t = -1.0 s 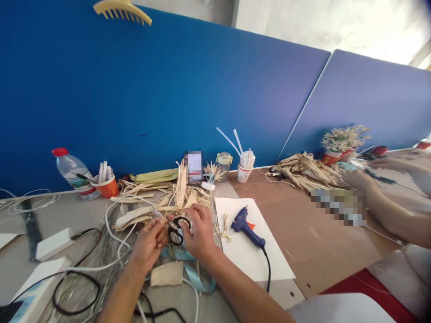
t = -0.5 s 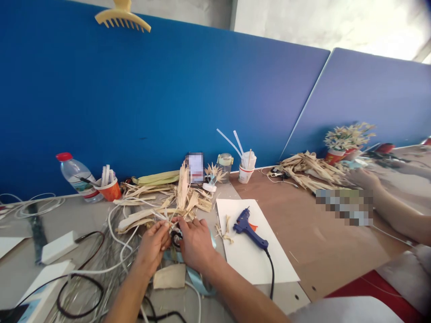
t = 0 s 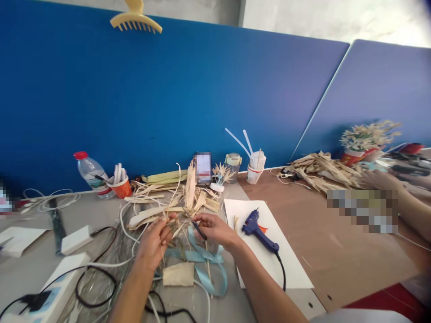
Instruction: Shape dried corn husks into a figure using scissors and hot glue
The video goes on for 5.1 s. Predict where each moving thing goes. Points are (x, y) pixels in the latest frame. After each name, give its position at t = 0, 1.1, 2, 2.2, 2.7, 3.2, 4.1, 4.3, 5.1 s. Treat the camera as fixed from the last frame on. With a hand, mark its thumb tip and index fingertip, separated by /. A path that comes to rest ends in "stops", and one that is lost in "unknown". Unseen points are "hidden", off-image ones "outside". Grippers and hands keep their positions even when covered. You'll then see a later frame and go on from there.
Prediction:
small pale corn husk piece: (166, 213) (169, 211) (170, 213) (171, 213) (170, 213) (173, 215) (186, 218) (189, 220) (189, 222)
left hand: (169, 217)/(170, 220) (172, 220)/(170, 224) (173, 221)/(171, 223) (173, 221)/(171, 223) (173, 220)/(171, 223) (176, 220)/(175, 225) (187, 224)/(186, 230) (190, 226)/(188, 232) (190, 226)/(188, 232)
right hand: (194, 231)/(190, 224) (198, 236)/(193, 233) (198, 235)/(193, 233) (199, 234)/(194, 233) (200, 232)/(194, 235) (201, 225)/(202, 214) (193, 224)/(189, 216) (193, 224)/(189, 225) (194, 218)/(196, 232)

